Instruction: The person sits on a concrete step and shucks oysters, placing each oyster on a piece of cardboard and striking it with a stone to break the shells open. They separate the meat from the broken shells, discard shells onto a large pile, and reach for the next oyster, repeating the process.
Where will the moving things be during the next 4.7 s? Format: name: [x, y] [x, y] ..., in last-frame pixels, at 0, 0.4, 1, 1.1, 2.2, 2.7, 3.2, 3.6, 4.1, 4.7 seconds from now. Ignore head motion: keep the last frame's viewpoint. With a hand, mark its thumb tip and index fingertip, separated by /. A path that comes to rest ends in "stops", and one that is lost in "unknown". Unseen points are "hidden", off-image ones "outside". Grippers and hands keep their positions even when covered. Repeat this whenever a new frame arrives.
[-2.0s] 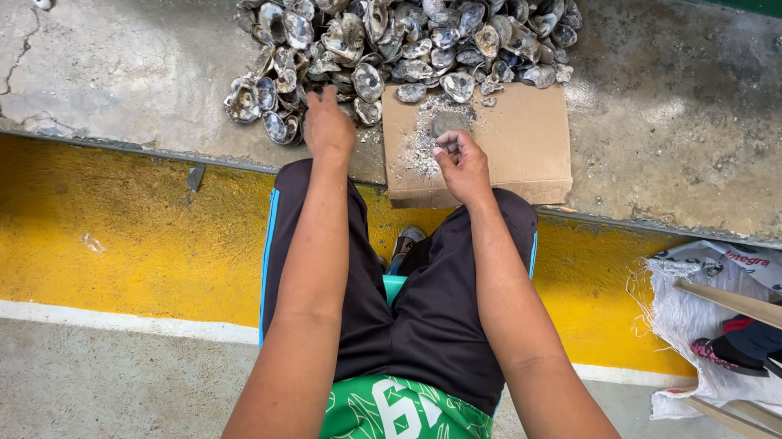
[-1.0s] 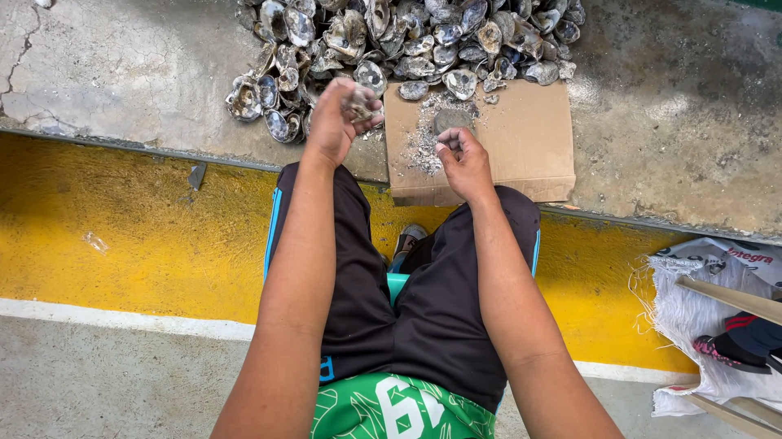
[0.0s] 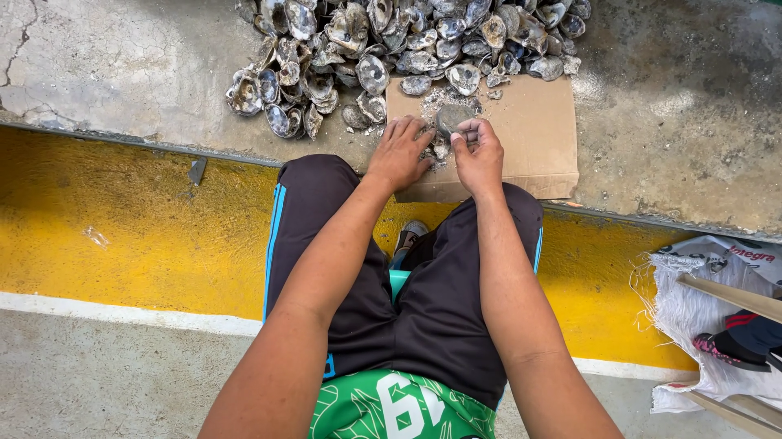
pale oyster shell: [436, 146] [429, 138] [423, 144] [424, 144] [422, 161] [421, 160] [417, 163] hidden hidden hidden
left hand: [432, 162]/[432, 129] [417, 148]/[422, 138] [425, 158]/[423, 128] [428, 160]/[423, 130] [418, 161]/[424, 145] [418, 156]/[406, 150] [415, 159]/[408, 148] [406, 157]/[408, 150] [408, 160]/[421, 148] [427, 165]/[425, 159]
right hand: [455, 135]/[461, 128] [452, 136]/[458, 129] [443, 147]/[450, 137] [444, 146]/[450, 136] [445, 149]/[446, 140] [438, 158]/[436, 149] [427, 164]/[421, 158] [423, 173]/[415, 160] [421, 167]/[415, 152] [457, 125]/[482, 103]

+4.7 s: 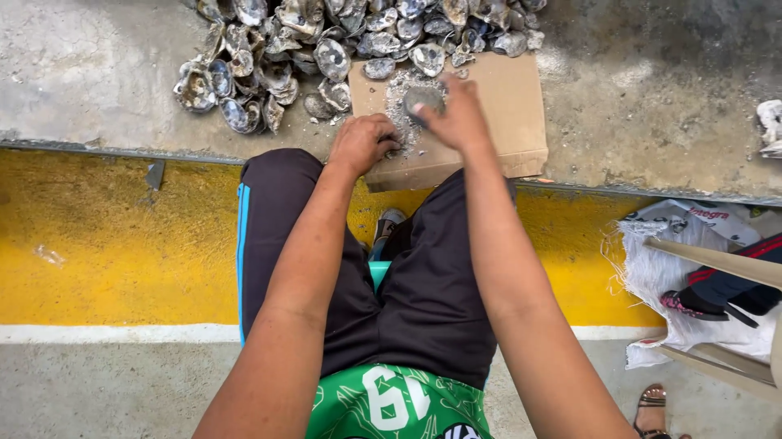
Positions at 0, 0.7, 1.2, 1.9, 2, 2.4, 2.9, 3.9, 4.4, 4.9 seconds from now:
gray stone: [423, 102] [440, 92] [409, 137] [410, 141] [420, 126] [404, 134] [401, 138] [405, 135] [428, 114] [428, 110]
right hand: [422, 105]/[445, 81] [424, 108]/[437, 65] [396, 156]/[412, 112] [392, 162]/[406, 125] [398, 147]/[418, 107] [391, 153]/[410, 114] [390, 152]/[407, 113] [392, 152]/[412, 113] [412, 118]/[436, 104] [421, 126]/[443, 98]

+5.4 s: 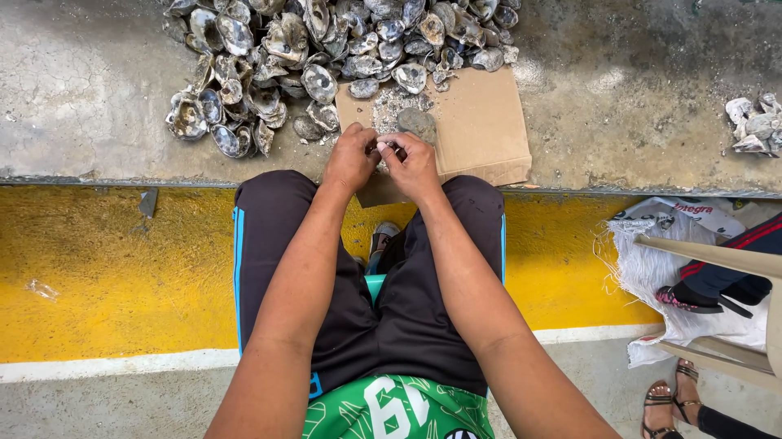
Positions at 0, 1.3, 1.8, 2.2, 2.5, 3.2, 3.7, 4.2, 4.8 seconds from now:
pale oyster shell: [375, 146] [356, 127] [360, 134] [367, 143] [382, 155] [384, 157] [386, 162] hidden hidden
left hand: [377, 154]/[377, 144] [352, 116]/[361, 108] [357, 120]/[373, 114] [375, 125]/[377, 126] [383, 166]/[382, 143] [381, 168]/[382, 146] [384, 166]/[385, 148] [384, 165]/[387, 156] [385, 164]/[385, 156]
right hand: [380, 146]/[380, 138] [426, 121]/[418, 116] [425, 121]/[416, 115] [426, 120]/[418, 115] [406, 134]/[401, 129] [395, 146]/[394, 146] [389, 160]/[385, 153] [398, 166]/[395, 144] [403, 130]/[426, 99]

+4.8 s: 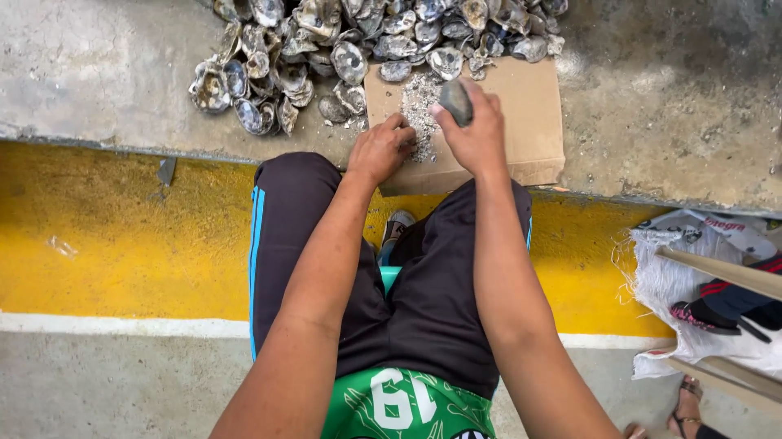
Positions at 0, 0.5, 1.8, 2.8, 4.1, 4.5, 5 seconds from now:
gray stone: [456, 102] [445, 117] [427, 127] [444, 119] [462, 99] stops
left hand: [411, 148]/[411, 139] [405, 151]/[411, 143] [402, 148]/[410, 135] [408, 146]/[409, 135] [409, 132]/[408, 112] [407, 130]/[408, 112] [412, 138]/[407, 125]
right hand: [435, 113]/[462, 82] [424, 133]/[448, 94] [413, 145]/[430, 94] [419, 135]/[437, 91] [418, 134]/[419, 129] [414, 141]/[415, 137] [416, 139]/[419, 136]

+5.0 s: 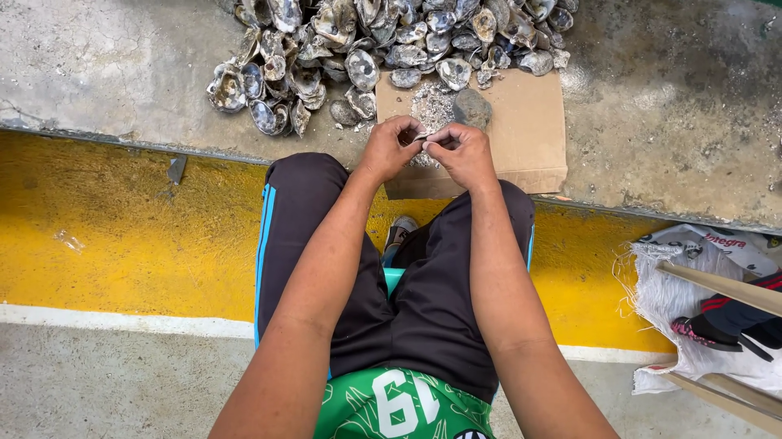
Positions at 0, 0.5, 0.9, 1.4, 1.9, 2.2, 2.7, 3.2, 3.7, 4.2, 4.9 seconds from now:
pale oyster shell: [415, 134] [408, 123] [406, 121] [406, 117] [407, 117] [406, 117] [369, 104] hidden hidden hidden hidden
gray oyster shell: [345, 113] [345, 113] [345, 113] [345, 113] [345, 113] [345, 113] [345, 113] [345, 113] hidden hidden [386, 111]
rough whitish oyster shell: [362, 102] [362, 102] [362, 102] [362, 102] [362, 102] [362, 102] [362, 102] [362, 102] [362, 102] [362, 102] [375, 89]
left hand: [423, 144]/[419, 132] [416, 129]/[406, 123] [416, 128]/[409, 116] [417, 124]/[409, 110] [416, 125]/[410, 107] [415, 124]/[410, 107] [371, 112]/[366, 117] [308, 59]/[300, 58] [355, 107]/[358, 98] [355, 122]/[344, 88] [374, 107]/[374, 107]
right hand: [427, 145]/[431, 142] [435, 147]/[439, 149] [437, 147]/[442, 147] [439, 147]/[442, 147] [440, 145]/[444, 145] [440, 144]/[445, 145] [463, 131]/[465, 130] [455, 129]/[457, 129] [449, 130]/[453, 131] stops

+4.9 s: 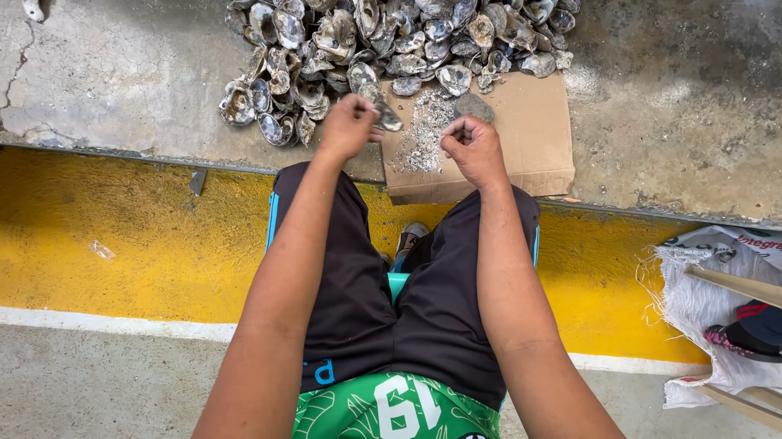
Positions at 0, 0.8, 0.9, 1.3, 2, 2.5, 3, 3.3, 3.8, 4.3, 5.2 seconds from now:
gray oyster shell: [384, 116] [414, 132] [417, 137] [419, 140] [420, 140] [417, 141] [418, 143] [418, 142] [416, 141] [422, 141] [430, 152]
left hand: [372, 113]/[372, 112] [423, 144]/[418, 126] [423, 149]/[419, 128] [424, 150]/[418, 129] [425, 153]/[418, 132] [412, 151]/[422, 132] [415, 152]/[418, 133] [414, 155]/[419, 129] [416, 154]/[420, 131] [429, 155]/[422, 131] [420, 147]/[426, 143]
right hand: [442, 137]/[445, 136] [441, 127]/[440, 127] [442, 126]/[440, 127] [433, 130]/[433, 129] [437, 129]/[438, 129] [411, 157]/[416, 155] [427, 130]/[418, 135] [432, 130]/[418, 135] [434, 127]/[422, 138] [455, 117]/[441, 130] [433, 133]/[427, 146]

